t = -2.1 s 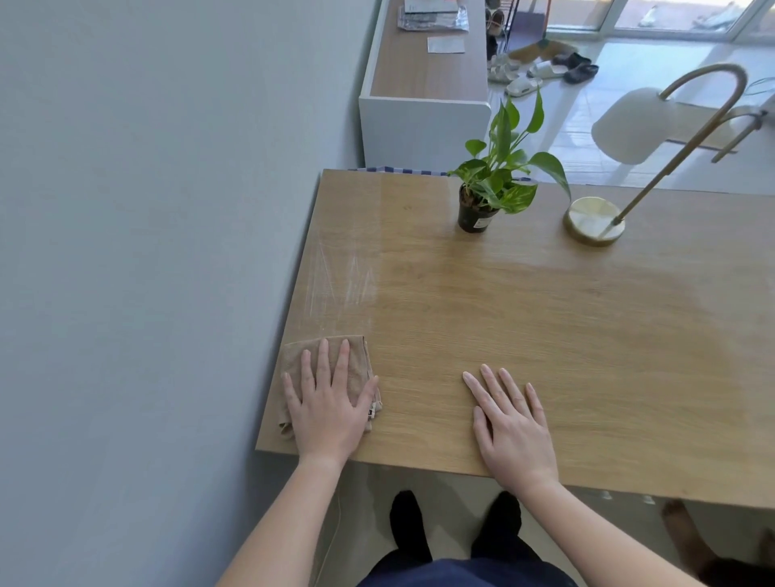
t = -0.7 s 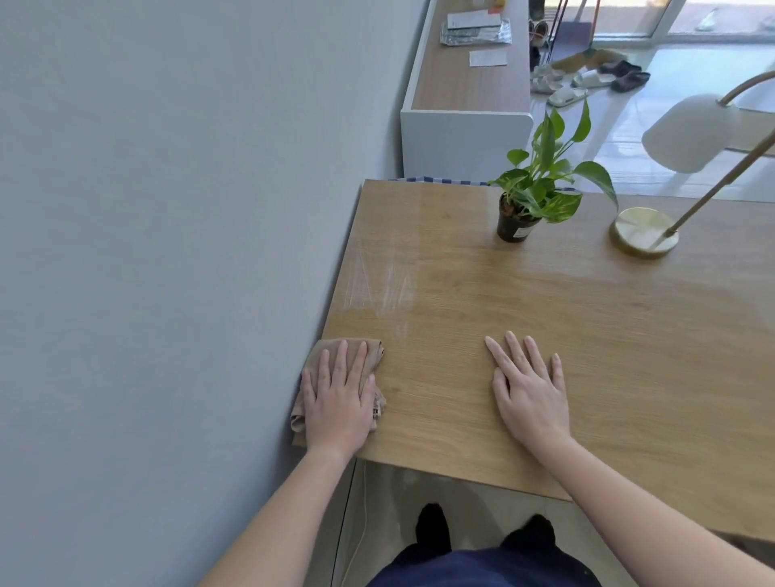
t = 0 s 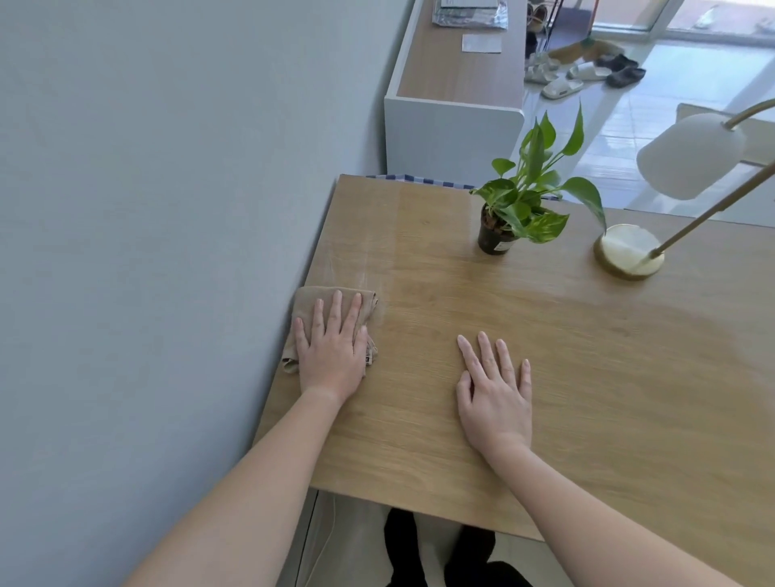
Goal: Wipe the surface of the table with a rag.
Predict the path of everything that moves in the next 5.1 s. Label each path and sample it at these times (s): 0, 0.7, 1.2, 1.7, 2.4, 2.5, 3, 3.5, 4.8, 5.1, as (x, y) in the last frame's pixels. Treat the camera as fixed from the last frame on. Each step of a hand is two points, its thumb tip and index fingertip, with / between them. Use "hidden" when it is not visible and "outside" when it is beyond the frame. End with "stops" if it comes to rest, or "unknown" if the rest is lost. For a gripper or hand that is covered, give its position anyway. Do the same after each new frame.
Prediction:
beige cloth rag: (331, 328) (362, 336) (338, 255) (374, 322) (366, 226) (359, 208) (357, 215) (364, 293) (387, 195) (376, 218)
left hand: (361, 326)/(352, 293) (392, 332)/(385, 297) (362, 248)/(352, 222) (408, 325)/(403, 289) (390, 225)/(386, 199) (383, 204)/(378, 180) (383, 218)/(378, 191) (394, 296)/(386, 261) (412, 192)/(406, 170) (402, 217)/(395, 193)
right hand: (468, 375)/(466, 337) (465, 352)/(466, 315) (461, 350)/(466, 312) (461, 344)/(466, 305) (463, 345)/(462, 307) (463, 347)/(462, 308) (465, 346)/(465, 306) (461, 333)/(463, 300) stops

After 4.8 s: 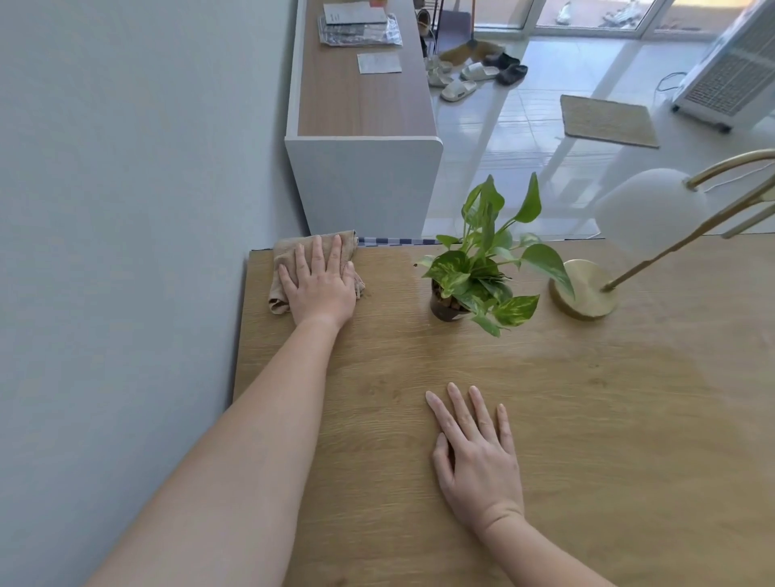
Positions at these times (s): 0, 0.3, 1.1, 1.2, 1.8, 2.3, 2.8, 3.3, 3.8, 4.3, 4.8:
beige cloth rag: (315, 271) (308, 306) (258, 537) (267, 563) outside outside (546, 561) (589, 557) (572, 541) (572, 545) (647, 464)
left hand: (345, 264)/(332, 236) (340, 301)/(325, 270) (302, 522)/(278, 476) (311, 544)/(283, 500) outside outside (592, 558)/(560, 510) (575, 546)/(560, 511) (530, 494)/(522, 488) (480, 485)/(464, 439) (472, 499)/(459, 447)
right hand: (443, 439)/(436, 393) (444, 438)/(437, 393) (455, 463)/(445, 418) (471, 488)/(456, 442) (574, 545)/(544, 497) (586, 550)/(560, 504) (679, 554)/(653, 507) (688, 543)/(671, 518) (599, 488)/(593, 482) (540, 540)/(533, 481) (628, 450)/(620, 403)

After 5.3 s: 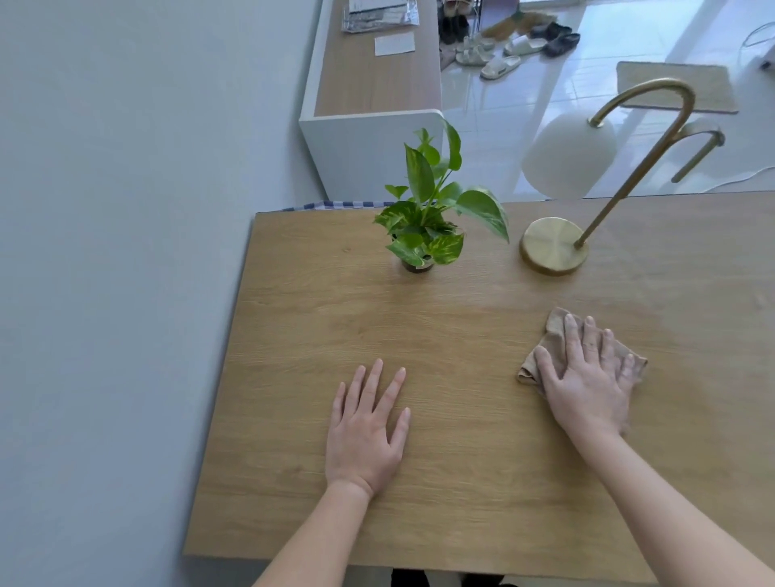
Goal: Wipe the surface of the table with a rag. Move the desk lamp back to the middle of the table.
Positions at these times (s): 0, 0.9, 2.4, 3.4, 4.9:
beige cloth rag: (581, 359) (509, 366) (481, 498) stops
brass desk lamp with white shade: (630, 183) (630, 183) (630, 183) (630, 183) (632, 233)
left hand: (405, 410)/(399, 370) (396, 404)/(387, 364) (382, 470)/(374, 423) (510, 226)/(518, 204) (628, 169)/(632, 157)
right hand: (543, 349)/(575, 317) (485, 372)/(477, 335) (440, 524)/(433, 470) (599, 310)/(604, 292) (603, 273)/(597, 280)

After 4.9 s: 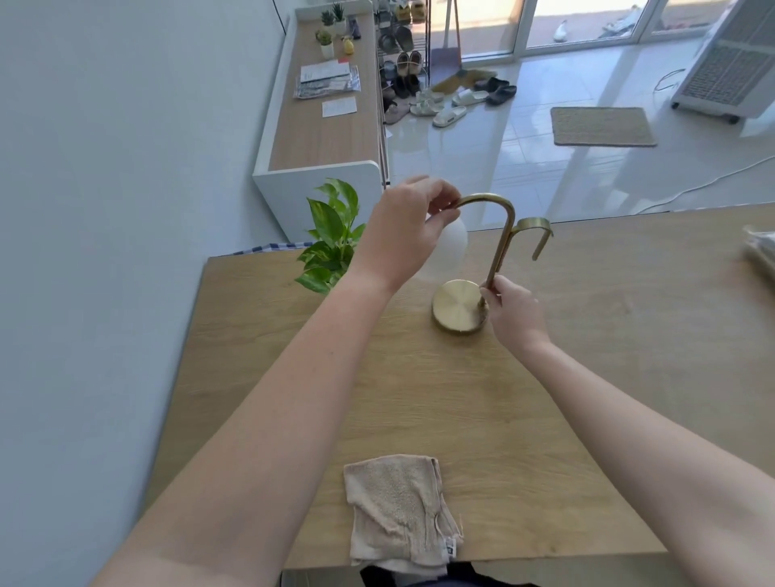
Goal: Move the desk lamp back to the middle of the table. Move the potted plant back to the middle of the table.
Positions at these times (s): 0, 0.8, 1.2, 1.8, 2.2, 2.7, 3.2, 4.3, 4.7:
brass desk lamp with white shade: (498, 257) (502, 339) (508, 346) stops
small potted green plant: (329, 242) (329, 242) (329, 242) (329, 242) (329, 242) (329, 242) (329, 242) (320, 284) (321, 313)
left hand: (450, 213)/(453, 203) (446, 317)/(451, 306) (458, 323)/(462, 310) (461, 327)/(464, 311) (350, 331)/(354, 333) (276, 342)/(295, 345) (286, 268)/(315, 274) (259, 304)/(303, 306) (260, 340)/(302, 337)
right hand: (487, 290)/(484, 296) (490, 366)/(486, 373) (496, 374)/(489, 379) (495, 373)/(490, 380) (496, 379)/(502, 370) (417, 382)/(404, 383) (374, 276)/(358, 268) (365, 301)/(346, 309) (366, 332)/(345, 343)

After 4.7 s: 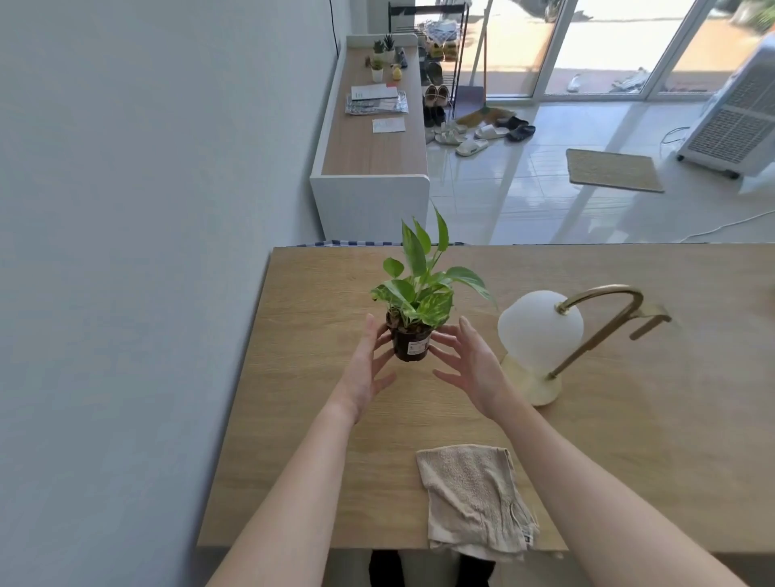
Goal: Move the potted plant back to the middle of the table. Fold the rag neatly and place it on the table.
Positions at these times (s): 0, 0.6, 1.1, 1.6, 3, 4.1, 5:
beige cloth rag: (475, 500) (475, 500) (475, 500) (478, 500) (461, 502) (342, 505) (580, 426)
small potted green plant: (418, 298) (424, 333) (427, 339) stops
left hand: (375, 313)/(397, 319) (376, 348)/(396, 350) (395, 405)/(395, 404) (442, 464)/(439, 465) (431, 480)/(419, 481) (327, 512)/(314, 498) (544, 445)/(529, 441)
right hand: (459, 319)/(431, 330) (456, 353)/(435, 355) (488, 406)/(482, 406) (492, 462)/(500, 460) (498, 486)/(511, 481) (387, 497)/(397, 491) (672, 445)/(673, 449)

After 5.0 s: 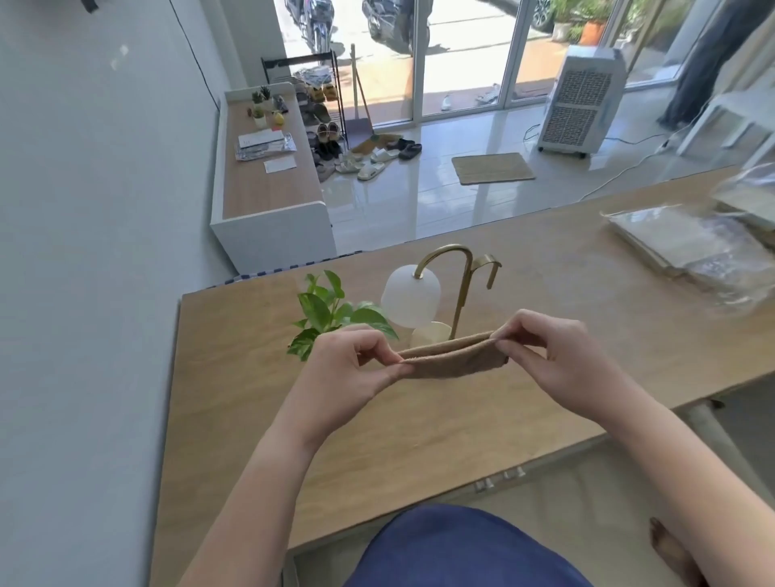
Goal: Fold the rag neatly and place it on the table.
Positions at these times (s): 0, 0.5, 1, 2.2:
beige cloth rag: (452, 358) (503, 353) (565, 446) (533, 397)
left hand: (411, 372)/(397, 371) (464, 360)/(464, 345) (512, 426)/(512, 426) (512, 418)/(486, 377)
right hand: (501, 346)/(499, 347) (549, 342)/(544, 339) (587, 402)/(584, 407) (520, 412)/(508, 379)

